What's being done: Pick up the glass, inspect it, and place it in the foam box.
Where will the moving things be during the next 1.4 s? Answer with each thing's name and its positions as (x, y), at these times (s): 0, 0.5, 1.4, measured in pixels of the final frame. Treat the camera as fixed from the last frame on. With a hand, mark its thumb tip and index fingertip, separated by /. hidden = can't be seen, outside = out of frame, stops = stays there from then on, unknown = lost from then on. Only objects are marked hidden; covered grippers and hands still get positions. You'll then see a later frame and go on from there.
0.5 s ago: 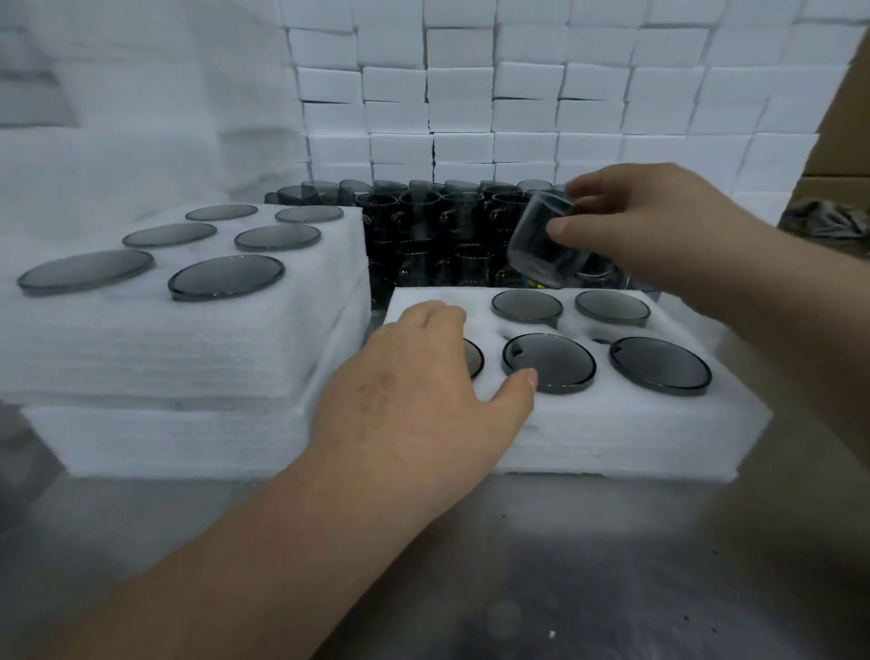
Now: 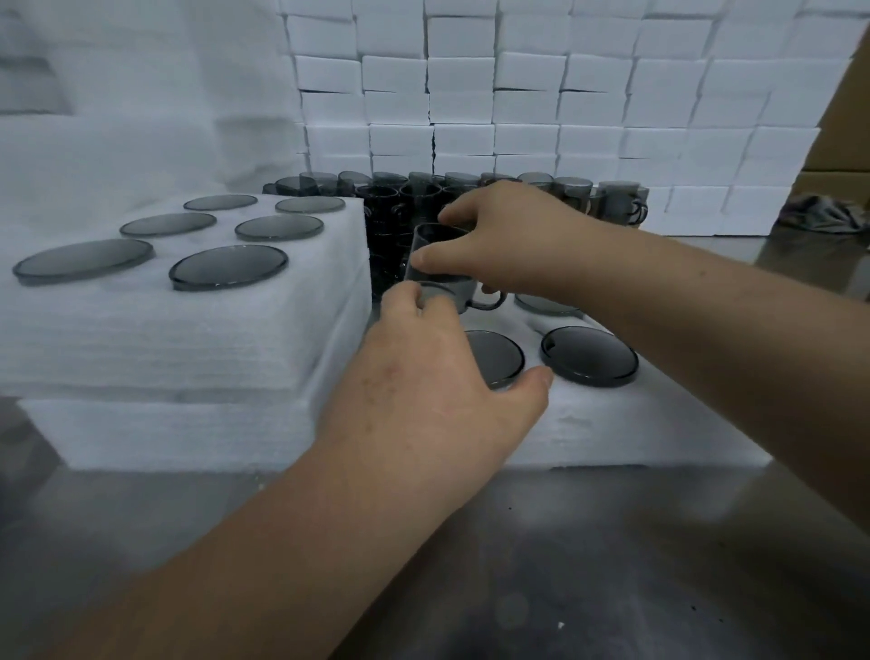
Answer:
smoky glass mug: (443, 268) (462, 280) hidden
left hand: (557, 363)/(474, 287) (544, 367)/(458, 300) (545, 367)/(449, 249)
right hand: (400, 250)/(427, 224) (420, 262)/(454, 246) (394, 243)/(404, 218)

